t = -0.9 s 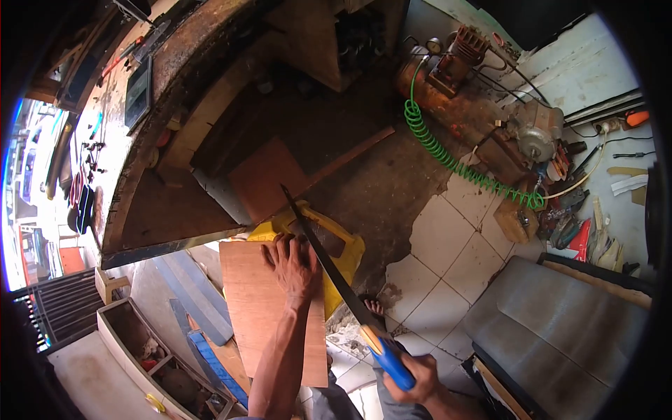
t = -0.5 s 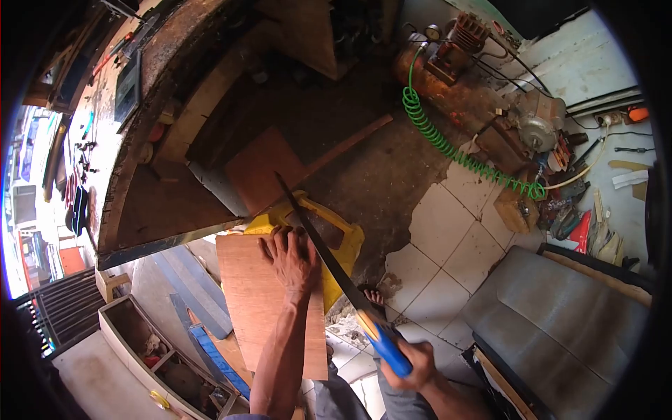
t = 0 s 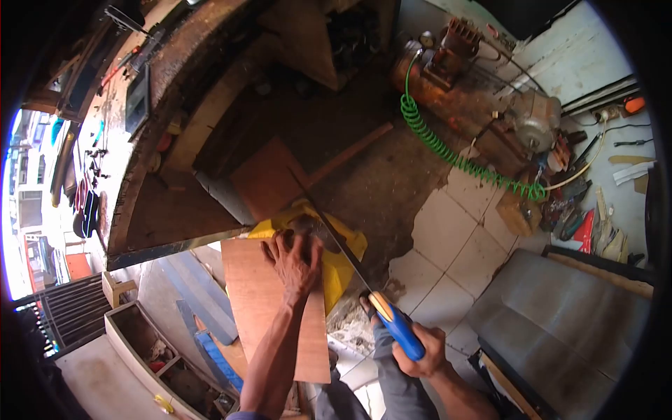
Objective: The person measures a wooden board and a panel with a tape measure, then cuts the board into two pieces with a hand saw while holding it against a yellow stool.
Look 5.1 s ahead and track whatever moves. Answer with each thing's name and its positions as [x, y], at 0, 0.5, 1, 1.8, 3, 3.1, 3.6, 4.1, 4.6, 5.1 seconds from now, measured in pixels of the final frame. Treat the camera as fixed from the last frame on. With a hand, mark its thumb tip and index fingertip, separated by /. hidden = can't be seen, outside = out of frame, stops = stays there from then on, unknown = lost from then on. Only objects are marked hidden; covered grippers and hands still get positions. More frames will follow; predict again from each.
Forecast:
reddish-brown plywood board: [277, 308] [295, 286] [272, 294] [256, 298] [255, 297] [256, 296] [259, 299] [264, 313] [274, 313] [272, 307]
hand saw with blue handle: [368, 288] [418, 298] [406, 311] [374, 324] [363, 307] [352, 292] [388, 290] [399, 308] [374, 320] [368, 314]
left hand: [318, 244]/[306, 235] [201, 234]/[202, 233] [324, 242]/[315, 229] [310, 249]/[303, 242] [310, 250]/[303, 244] [309, 250]/[302, 244] [320, 254]/[314, 244] [219, 234]/[220, 233] [290, 243]/[280, 233] [305, 243]/[293, 235]
right hand: [399, 342]/[407, 345] [443, 364]/[444, 357] [429, 379]/[433, 372] [412, 392]/[414, 398] [400, 365]/[403, 359] [393, 357]/[400, 353] [419, 345]/[424, 343] [424, 366]/[429, 370] [410, 376]/[408, 386] [405, 388]/[416, 384]

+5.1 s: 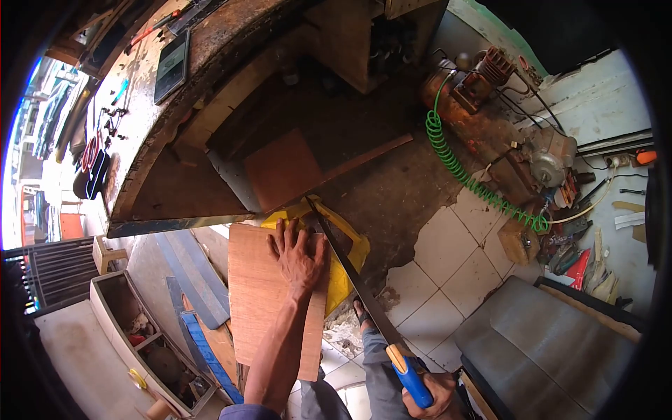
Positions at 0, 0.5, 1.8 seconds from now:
hand saw with blue handle: [378, 317] [373, 314] [365, 295]
right hand: [405, 393]/[416, 389] [400, 389]/[411, 387] [390, 353]/[392, 338]

